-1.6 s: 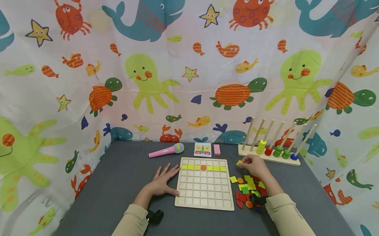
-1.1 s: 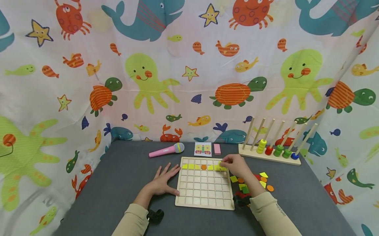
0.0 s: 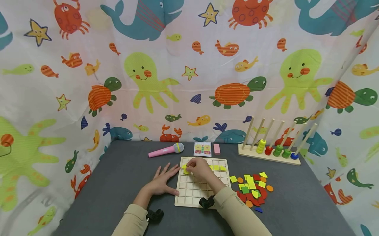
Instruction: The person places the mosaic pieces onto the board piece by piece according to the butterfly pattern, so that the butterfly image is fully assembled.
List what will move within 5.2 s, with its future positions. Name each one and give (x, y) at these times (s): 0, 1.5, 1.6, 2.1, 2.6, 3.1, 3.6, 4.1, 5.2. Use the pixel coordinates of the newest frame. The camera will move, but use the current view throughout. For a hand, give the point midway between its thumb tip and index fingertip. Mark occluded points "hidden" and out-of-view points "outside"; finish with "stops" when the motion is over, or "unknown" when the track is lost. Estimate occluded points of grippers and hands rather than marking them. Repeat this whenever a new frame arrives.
orange round tile: (240, 180) (240, 180) hidden hidden hidden (240, 179) (227, 172) (209, 171) (189, 172)
right hand: (188, 167) (206, 165) (210, 165) (225, 171) (236, 177) (240, 179) (226, 171) (210, 170) (192, 170)

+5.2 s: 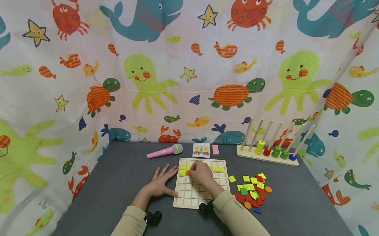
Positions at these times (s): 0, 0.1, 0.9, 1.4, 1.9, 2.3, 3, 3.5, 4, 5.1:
yellow square tile: (232, 179) (232, 179) (232, 179) (232, 179) (232, 179) (232, 179) (219, 171) (202, 172) (196, 173) (196, 173)
right hand: (191, 171) (191, 171) (213, 165) (227, 172) (232, 178) (233, 179) (221, 170) (204, 169) (198, 170) (208, 170)

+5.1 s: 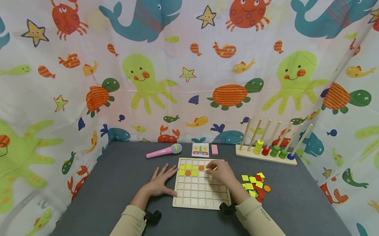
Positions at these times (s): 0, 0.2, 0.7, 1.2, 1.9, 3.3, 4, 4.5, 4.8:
green square tile: (242, 191) (242, 191) (242, 191) (243, 190) (234, 178) (201, 173) stops
right hand: (207, 169) (216, 169) (233, 175) (241, 187) (234, 177) (202, 171) (208, 171) (226, 177) (234, 181)

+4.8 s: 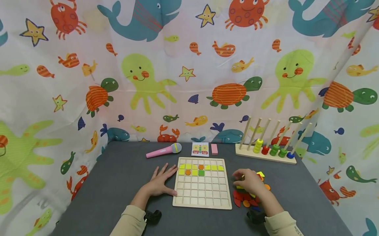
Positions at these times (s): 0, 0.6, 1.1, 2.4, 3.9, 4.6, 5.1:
yellow square tile: (239, 187) (237, 179) (223, 170) (208, 173) stops
orange round tile: (267, 187) (267, 187) (267, 187) (267, 187) (267, 187) (266, 187) (240, 172)
right hand: (234, 180) (238, 180) (225, 169) (210, 171) (262, 180) (266, 185) (241, 172)

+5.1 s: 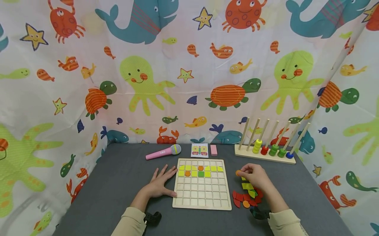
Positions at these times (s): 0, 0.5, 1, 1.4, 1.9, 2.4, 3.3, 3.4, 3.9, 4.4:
orange round tile: (239, 173) (219, 173) (213, 173) stops
yellow square tile: (244, 178) hidden hidden hidden hidden hidden (244, 177) (243, 175) (228, 172) (221, 173)
right hand: (240, 172) (221, 171) (216, 172) (216, 173) (217, 172) (236, 171) (245, 176) (244, 175) (229, 169) (222, 170)

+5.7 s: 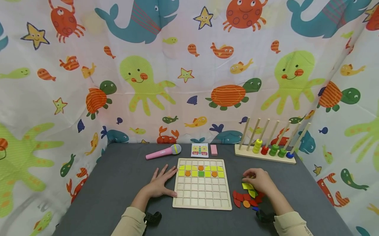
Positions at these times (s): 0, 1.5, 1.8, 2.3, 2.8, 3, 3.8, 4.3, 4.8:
yellow quarter-circle tile: (252, 193) (215, 175) (199, 177) (182, 179) stops
right hand: (244, 177) (217, 172) (201, 174) (184, 176) (183, 177) (186, 175) (227, 176) (246, 183) (249, 185)

